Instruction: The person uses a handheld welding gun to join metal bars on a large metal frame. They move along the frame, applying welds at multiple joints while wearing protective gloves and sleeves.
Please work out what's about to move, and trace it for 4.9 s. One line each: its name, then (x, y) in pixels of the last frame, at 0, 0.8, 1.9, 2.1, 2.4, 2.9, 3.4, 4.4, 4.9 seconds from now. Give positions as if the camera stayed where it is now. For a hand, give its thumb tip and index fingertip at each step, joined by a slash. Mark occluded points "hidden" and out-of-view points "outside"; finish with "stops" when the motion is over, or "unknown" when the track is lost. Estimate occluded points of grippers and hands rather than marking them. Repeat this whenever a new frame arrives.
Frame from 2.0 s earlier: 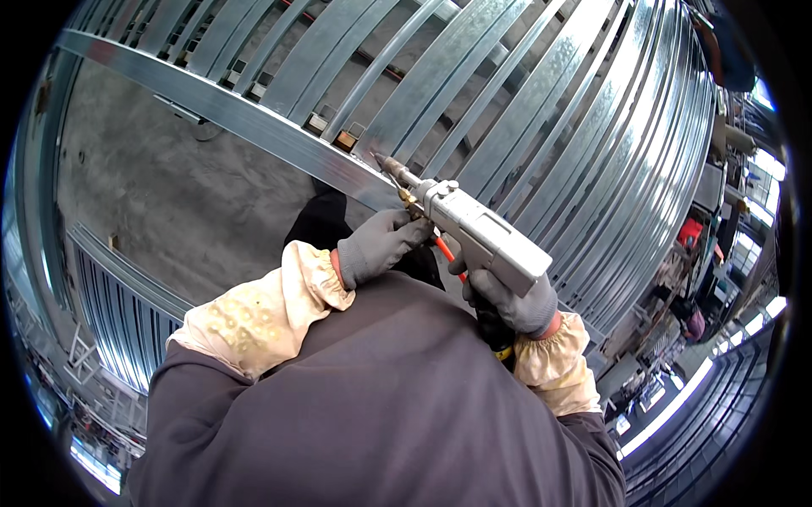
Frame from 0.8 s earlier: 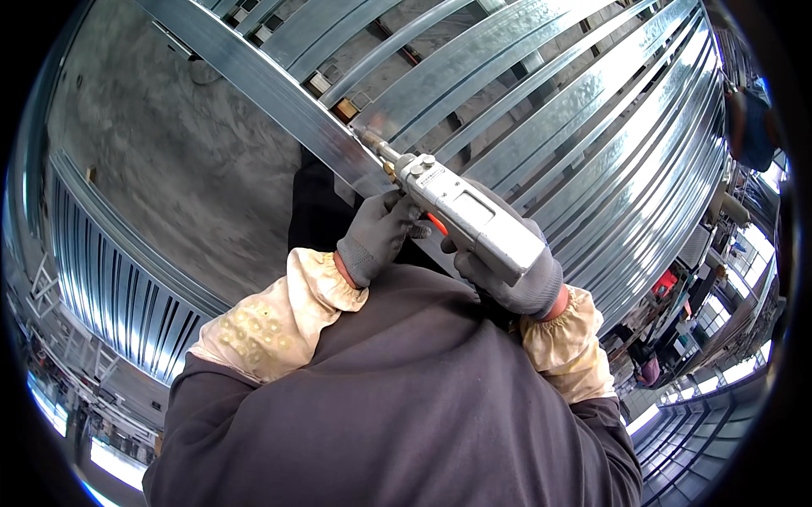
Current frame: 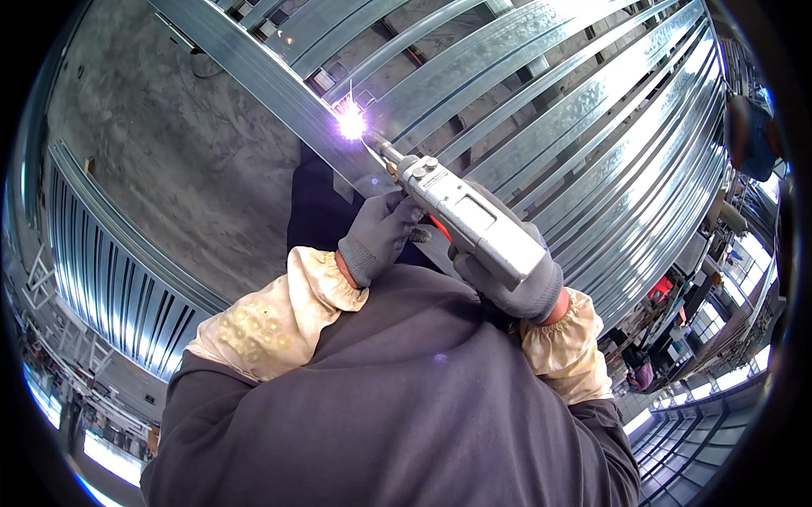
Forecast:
silver handheld welding gun: (467, 221) (468, 221) (469, 221) (469, 222) (469, 222) (468, 220) (468, 221) (638, 274) (651, 463)
left hand: (416, 196)/(432, 200) (419, 198)/(431, 202) (418, 192)/(433, 205) (419, 193)/(433, 205) (418, 193)/(432, 205) (418, 193)/(434, 199) (419, 195)/(434, 200) (435, 225)/(436, 240) (431, 238)/(425, 234)
right hand: (460, 254)/(455, 194) (461, 253)/(453, 197) (463, 251)/(456, 190) (463, 253)/(455, 195) (461, 252)/(456, 189) (459, 263)/(456, 187) (457, 267)/(452, 188) (618, 318)/(601, 280) (674, 438)/(680, 405)

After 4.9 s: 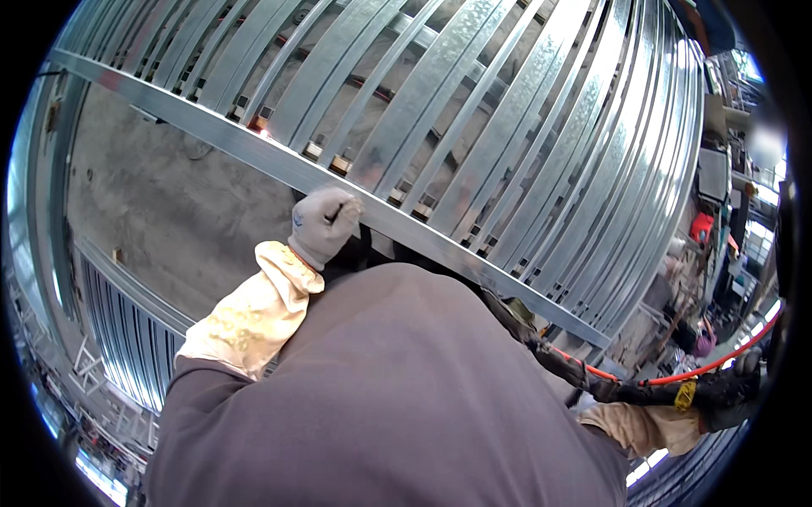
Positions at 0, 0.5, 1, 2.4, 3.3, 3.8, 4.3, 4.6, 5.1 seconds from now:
silver handheld welding gun: (733, 390) (653, 94) (426, 119) (414, 120) (421, 125) (429, 126) (579, 97) (586, 132) (503, 164)
left hand: (355, 203)/(354, 203) (393, 213)/(390, 206) (419, 201)/(414, 182) (418, 204)/(415, 186) (418, 204)/(416, 188) (419, 204)/(415, 188) (401, 154)/(373, 102) (400, 141)/(377, 63) (397, 143)/(397, 57)
right hand: (752, 341)/(743, 296) (673, 110)/(630, 106) (433, 131)/(423, 141) (424, 134)/(411, 143) (430, 142)/(419, 150) (439, 137)/(427, 147) (590, 114)/(567, 122) (598, 151)/(571, 146) (519, 182)/(493, 183)

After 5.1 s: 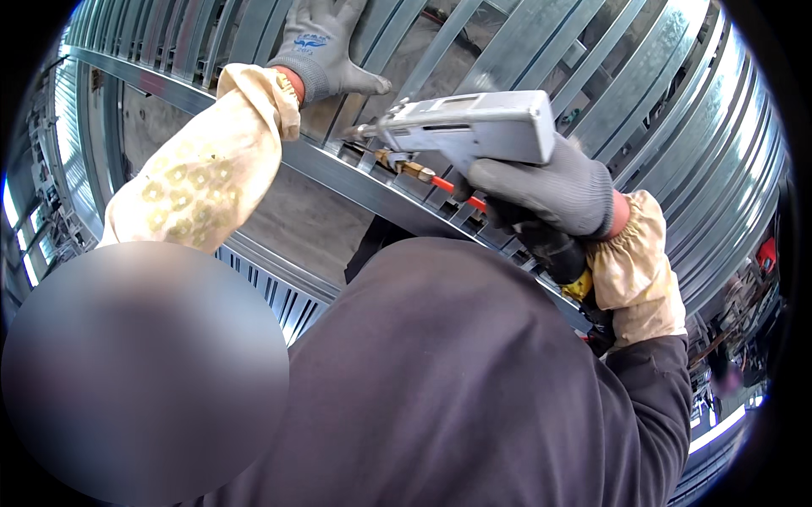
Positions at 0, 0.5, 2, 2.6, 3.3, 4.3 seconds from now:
silver handheld welding gun: (467, 129) (386, 106) (387, 100) (387, 104) (397, 109) (409, 115)
left hand: (380, 82)/outside (373, 79)/outside (376, 68)/outside stops
right hand: (475, 169)/(459, 155) (388, 147)/(375, 129) (383, 131)/(384, 131) (386, 133)/(389, 137) (394, 143)/(396, 143) (408, 151)/(409, 148)

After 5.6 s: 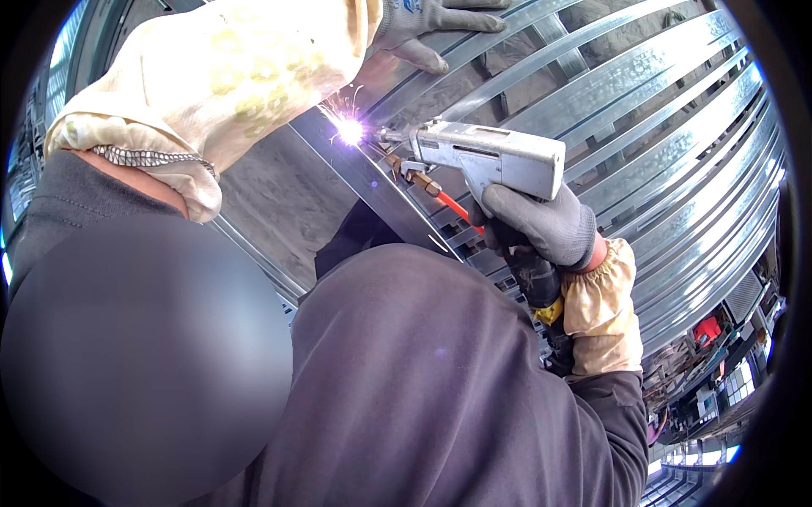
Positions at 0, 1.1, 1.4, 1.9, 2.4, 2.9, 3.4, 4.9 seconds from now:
silver handheld welding gun: (488, 156) (497, 169) (500, 177) (539, 215) (519, 214) (513, 195) (511, 190) (519, 208)
left hand: (437, 67)/(505, 22) (439, 70)/(504, 22) (437, 70)/(501, 23) (476, 100)/(500, 18) (465, 108)/(496, 17) (463, 110)/(492, 15) unknown
right hand: (485, 194)/(470, 180) (495, 206)/(477, 189) (496, 211)/(481, 183) (534, 252)/(514, 215) (516, 252)/(500, 213) (515, 226)/(492, 208) (510, 222)/(492, 217) (518, 238)/(496, 223)

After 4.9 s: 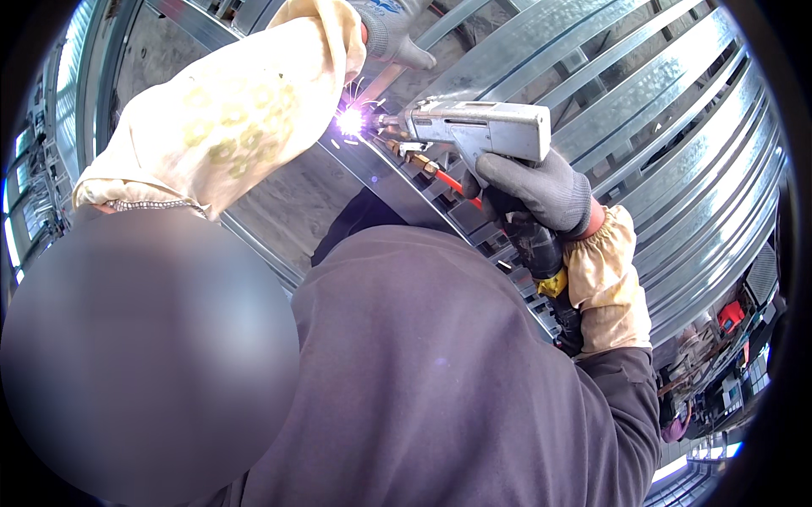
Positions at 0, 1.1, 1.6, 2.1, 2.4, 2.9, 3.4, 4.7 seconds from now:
silver handheld welding gun: (478, 131) (526, 190) (513, 148) (490, 139) (492, 138) (498, 145) (501, 154) (512, 172)
right hand: (478, 159)/(459, 155) (522, 224)/(503, 201) (511, 180)/(485, 167) (489, 169)/(466, 152) (491, 168)/(466, 153) (493, 175)/(471, 157) (498, 185)/(477, 166) (511, 201)/(491, 191)

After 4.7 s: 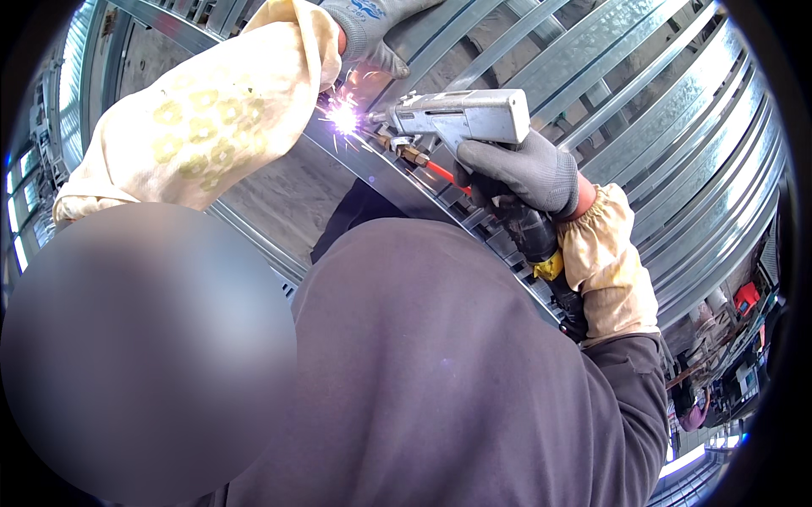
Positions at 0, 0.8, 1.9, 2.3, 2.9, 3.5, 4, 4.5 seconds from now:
silver handheld welding gun: (459, 119) (468, 129) (482, 143) (490, 148) (511, 185) (503, 168) stops
left hand: (401, 24)/outside (391, 57)/outside (393, 32)/outside (394, 47)/outside unknown
right hand: (457, 145)/(444, 143) (468, 158)/(459, 161) (481, 175)/(470, 173) (489, 181)/(472, 171) (509, 214)/(492, 186) (503, 200)/(485, 183) (501, 197)/(485, 191) (504, 199)/(488, 190)

